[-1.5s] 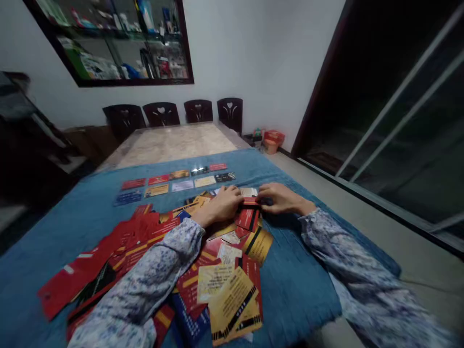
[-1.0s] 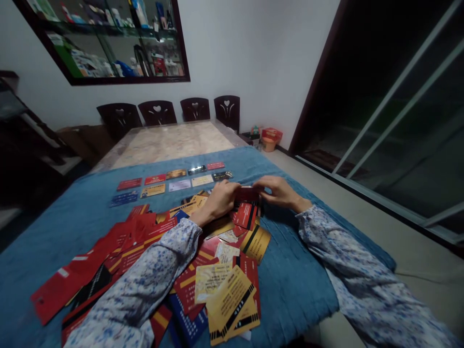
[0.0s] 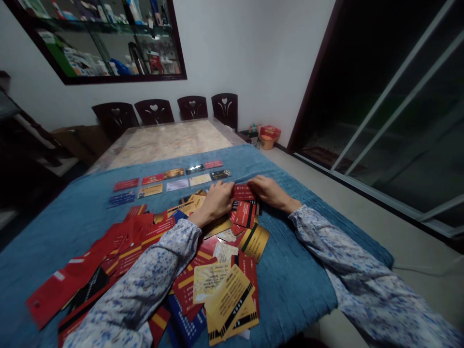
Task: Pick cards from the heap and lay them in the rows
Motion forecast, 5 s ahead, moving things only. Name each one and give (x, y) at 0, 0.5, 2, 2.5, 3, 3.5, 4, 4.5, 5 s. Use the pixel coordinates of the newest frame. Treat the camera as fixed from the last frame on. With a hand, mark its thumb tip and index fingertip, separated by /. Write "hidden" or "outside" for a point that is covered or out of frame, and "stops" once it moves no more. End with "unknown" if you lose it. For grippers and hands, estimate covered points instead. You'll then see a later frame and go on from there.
red card with white text: (244, 192) (244, 194) (243, 194) (244, 194) (243, 193) (234, 185) (222, 175) (214, 165) (211, 162)
left hand: (230, 198)/(235, 192) (233, 200)/(233, 196) (235, 201)/(231, 198) (235, 202)/(232, 197) (233, 201)/(231, 195) (226, 195)/(224, 189) (215, 186)/(214, 180) (208, 176)/(207, 171) (206, 171)/(205, 167)
right hand: (250, 186)/(245, 187) (252, 202)/(247, 190) (253, 200)/(249, 192) (252, 203)/(248, 193) (252, 200)/(247, 190) (243, 192)/(240, 183) (232, 182)/(229, 176) (224, 173)/(221, 167) (221, 168)/(220, 165)

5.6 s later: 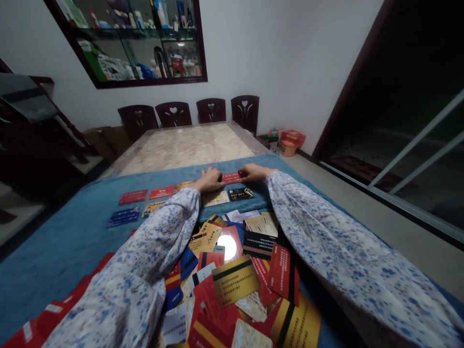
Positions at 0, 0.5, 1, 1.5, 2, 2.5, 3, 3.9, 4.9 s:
red card with white text: (283, 273) (283, 273) (283, 273) (283, 273) (283, 273) (283, 273) (283, 273) (278, 254) (276, 247)
left hand: (224, 184)/(221, 183) (224, 183)/(221, 183) (225, 184)/(223, 183) (224, 181)/(224, 176) (233, 198)/(236, 192) (254, 230)/(255, 225) (281, 264)/(272, 246) (276, 260)/(262, 254) (265, 252)/(260, 253)
right hand: (240, 182)/(241, 180) (240, 181)/(241, 180) (240, 180)/(241, 181) (245, 178)/(241, 175) (257, 187)/(253, 189) (268, 212)/(266, 214) (278, 232)/(273, 231) (282, 250)/(264, 241) (279, 240)/(271, 238)

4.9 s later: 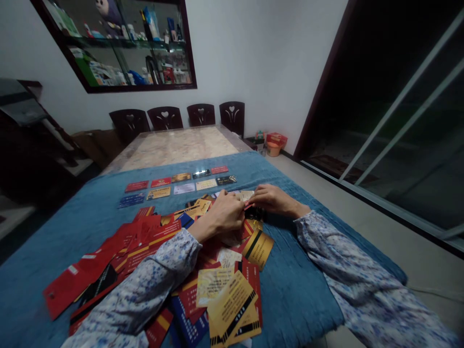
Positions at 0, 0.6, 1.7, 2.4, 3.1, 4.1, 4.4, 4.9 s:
red card with white text: (247, 206) (245, 201) (243, 202) (244, 200) (244, 200) (236, 189) (231, 184) (223, 174)
left hand: (242, 213)/(239, 216) (231, 201)/(239, 200) (230, 199)/(233, 200) (235, 207)/(232, 202) (235, 207)/(232, 204) (228, 198)/(226, 192) (223, 193)/(222, 188) (218, 183)/(216, 179)
right hand: (251, 205)/(247, 206) (254, 196)/(247, 195) (251, 210)/(244, 194) (252, 207)/(244, 194) (254, 208)/(246, 194) (245, 195)/(241, 186) (240, 190)/(236, 181) (234, 180)/(229, 174)

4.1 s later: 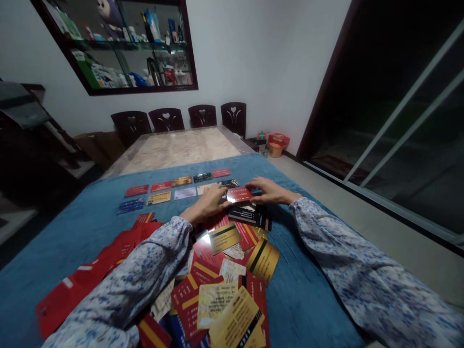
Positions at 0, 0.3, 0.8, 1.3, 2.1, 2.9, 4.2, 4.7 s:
red card with white text: (239, 194) (233, 188) (225, 177) (222, 173) stops
left hand: (230, 203)/(228, 197) (225, 197)/(224, 192) (220, 187)/(218, 182) (217, 179)/(214, 176) (216, 178)/(213, 178) (216, 179)/(214, 178) (219, 187)/(221, 185) (230, 207)/(234, 205)
right hand: (249, 201)/(243, 191) (243, 194)/(238, 185) (236, 184)/(231, 177) (232, 177)/(228, 172) (230, 176)/(229, 173) (231, 176)/(226, 173) (241, 179)/(240, 183) (250, 199)/(249, 202)

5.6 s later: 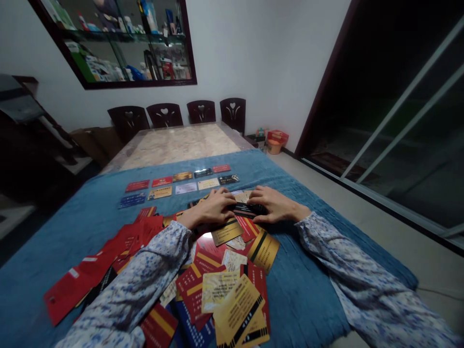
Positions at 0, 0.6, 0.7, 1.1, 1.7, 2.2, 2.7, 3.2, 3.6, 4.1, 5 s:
glossy black card: (244, 209) (242, 206) (243, 205) (243, 198) (243, 198) (244, 197) (244, 198) (243, 196) (242, 197) (242, 196) (238, 194)
left hand: (233, 214)/(237, 213) (229, 209)/(235, 211) (230, 206)/(236, 209) (229, 201)/(235, 201) (228, 203)/(238, 194) (230, 206)/(237, 196) (229, 206)/(237, 192) (231, 206)/(237, 192) (231, 206)/(236, 192) (231, 206)/(233, 193) (227, 203)/(230, 194)
right hand: (251, 221)/(248, 210) (255, 211)/(251, 212) (256, 208)/(250, 210) (253, 196)/(248, 198) (253, 196)/(248, 194) (252, 195)/(246, 193) (252, 193)/(247, 193) (253, 205)/(245, 190) (254, 204)/(247, 191) (254, 204)/(247, 192) (251, 199)/(244, 190)

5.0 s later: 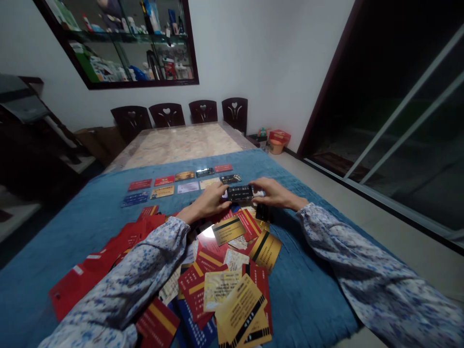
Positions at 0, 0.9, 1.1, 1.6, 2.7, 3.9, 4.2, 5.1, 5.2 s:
glossy black card: (240, 193) (216, 181) (212, 178) (206, 175) (204, 172) stops
left hand: (228, 203)/(231, 193) (207, 192)/(209, 182) (204, 188)/(205, 180) (198, 182)/(200, 174) (198, 178)/(197, 177) (198, 178)/(197, 176) (198, 178)/(198, 177) (221, 195)/(222, 194) (224, 194)/(225, 197)
right hand: (253, 199)/(246, 190) (229, 188)/(226, 182) (225, 185)/(218, 177) (218, 178)/(215, 172) (215, 177)/(212, 172) (215, 175)/(214, 170) (217, 171)/(215, 169) (250, 184)/(247, 187) (254, 186)/(251, 189)

